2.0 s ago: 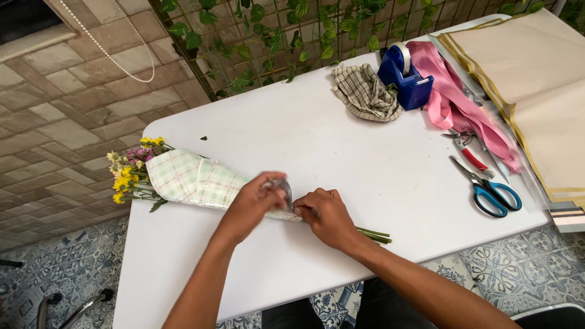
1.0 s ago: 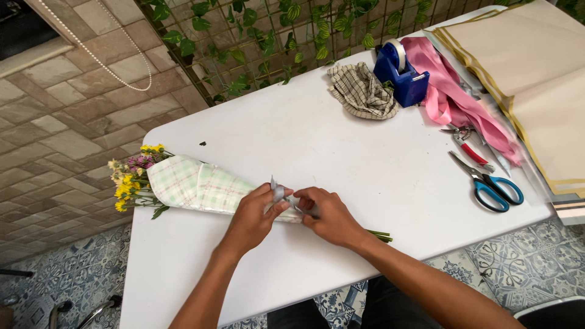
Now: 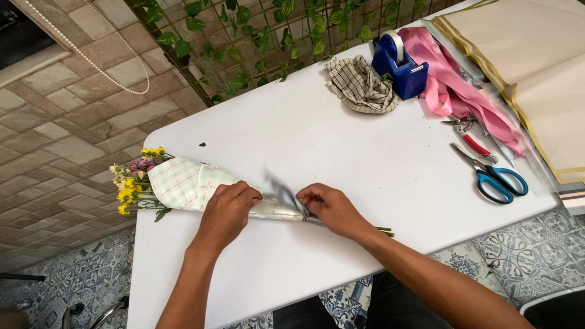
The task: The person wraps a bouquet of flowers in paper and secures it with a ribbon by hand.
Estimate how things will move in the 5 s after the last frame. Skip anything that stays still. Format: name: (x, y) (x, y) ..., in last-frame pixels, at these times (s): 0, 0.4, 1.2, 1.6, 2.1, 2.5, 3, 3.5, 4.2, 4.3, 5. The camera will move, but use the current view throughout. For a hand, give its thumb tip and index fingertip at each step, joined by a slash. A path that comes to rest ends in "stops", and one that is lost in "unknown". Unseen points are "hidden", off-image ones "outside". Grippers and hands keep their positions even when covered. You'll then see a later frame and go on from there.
flower bouquet wrapped in plaid paper: (216, 189) (218, 189) (216, 190) (215, 189) (214, 190) (212, 189) (212, 190) (211, 192) (208, 192) (208, 193) (201, 193)
silver-grey ribbon: (292, 201) (287, 209) (286, 211) (288, 208) (281, 204) (274, 205) (272, 202) (273, 204) (283, 204) (287, 204) (289, 215)
left hand: (255, 202)/(257, 201) (230, 180)/(237, 167) (276, 195)/(281, 191) (271, 224)/(270, 205) (263, 201)/(262, 195) (254, 199)/(255, 196) (258, 214)/(270, 199) (267, 212)/(273, 198) (262, 214)/(260, 185) (262, 212)/(260, 186) (287, 223)/(285, 214)
right hand: (312, 206)/(300, 199) (301, 212)/(293, 204) (297, 212)/(291, 205) (298, 216)/(292, 196) (296, 213)/(287, 201) (290, 221)/(281, 213) (288, 226)/(274, 211) (290, 230)/(277, 216) (292, 212)/(292, 188) (298, 208)/(295, 186) (315, 213)/(305, 184)

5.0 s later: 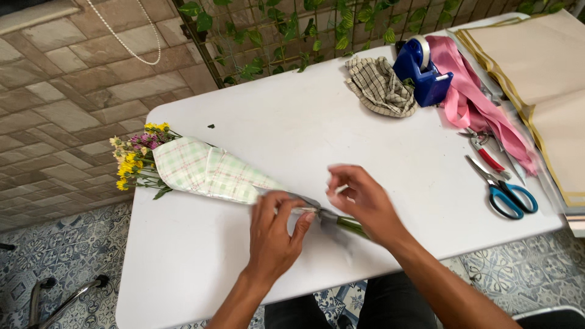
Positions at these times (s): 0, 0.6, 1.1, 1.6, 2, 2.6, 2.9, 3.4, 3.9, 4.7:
silver-grey ribbon: (310, 207) (313, 206) (304, 204) (288, 199) (286, 200) (298, 199) (295, 198) (292, 199) (282, 207) (293, 198)
left hand: (309, 214)/(304, 206) (295, 216)/(305, 206) (276, 200)/(283, 196) (265, 186)/(261, 180) (255, 180)/(255, 177) (301, 222)/(293, 190) (287, 211)/(281, 186) (270, 201)/(276, 188) (265, 211)/(278, 196) (278, 202)/(282, 201)
right hand: (334, 208)/(327, 177) (347, 281)/(337, 274) (305, 224)/(299, 205) (304, 206)/(310, 202) (308, 198)/(309, 202) (310, 195)/(312, 197) (308, 198)/(308, 186) (304, 201)/(300, 192) (300, 209)/(296, 206) (298, 205)/(299, 192)

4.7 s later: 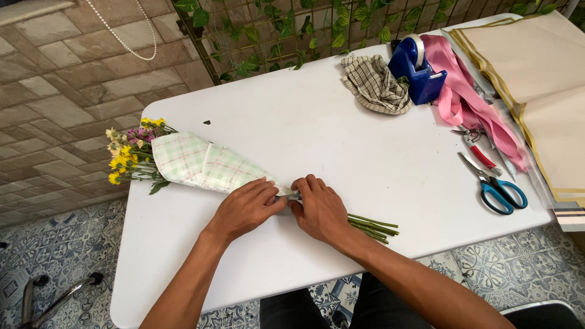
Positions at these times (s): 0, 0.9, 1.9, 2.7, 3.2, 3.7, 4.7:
flower bouquet wrapped in plaid paper: (222, 169) (220, 169) (221, 168) (222, 170) (207, 145) (200, 140) (170, 110)
silver-grey ribbon: (290, 196) (288, 200) (290, 198) (307, 195) (309, 163) (295, 129) (275, 100)
left hand: (275, 200)/(279, 199) (274, 201)/(276, 200) (275, 209)/(281, 197) (233, 185)/(227, 164) (221, 163)/(233, 167) (209, 139)/(202, 138) (165, 114)/(165, 113)
right hand: (294, 202)/(296, 190) (294, 221)/(293, 204) (299, 221)/(296, 203) (320, 205)/(318, 191) (322, 171)/(319, 160) (313, 134)/(313, 113) (286, 99)/(283, 100)

